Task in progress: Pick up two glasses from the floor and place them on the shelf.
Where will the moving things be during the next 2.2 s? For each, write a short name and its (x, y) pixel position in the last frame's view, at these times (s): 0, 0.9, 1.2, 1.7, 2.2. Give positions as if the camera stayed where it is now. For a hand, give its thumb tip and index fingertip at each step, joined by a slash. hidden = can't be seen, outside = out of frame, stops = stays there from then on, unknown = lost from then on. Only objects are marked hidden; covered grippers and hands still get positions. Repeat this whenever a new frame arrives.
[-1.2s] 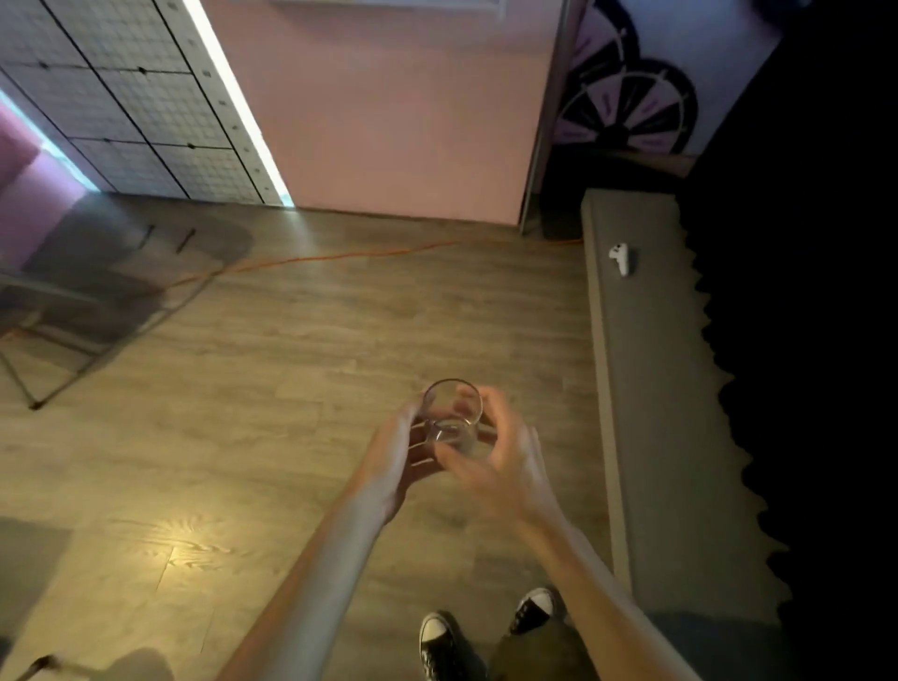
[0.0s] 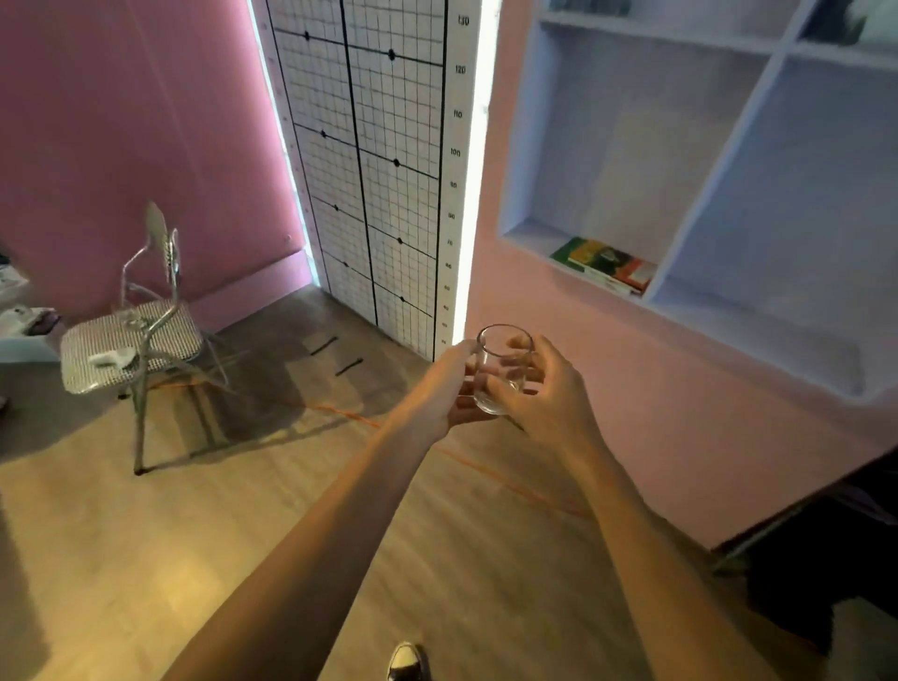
clear drinking glass: (501, 368) outside outside outside outside
left hand: (484, 344)/(499, 375) outside/(587, 11) outside outside outside
right hand: (480, 373)/(502, 341) outside outside outside outside

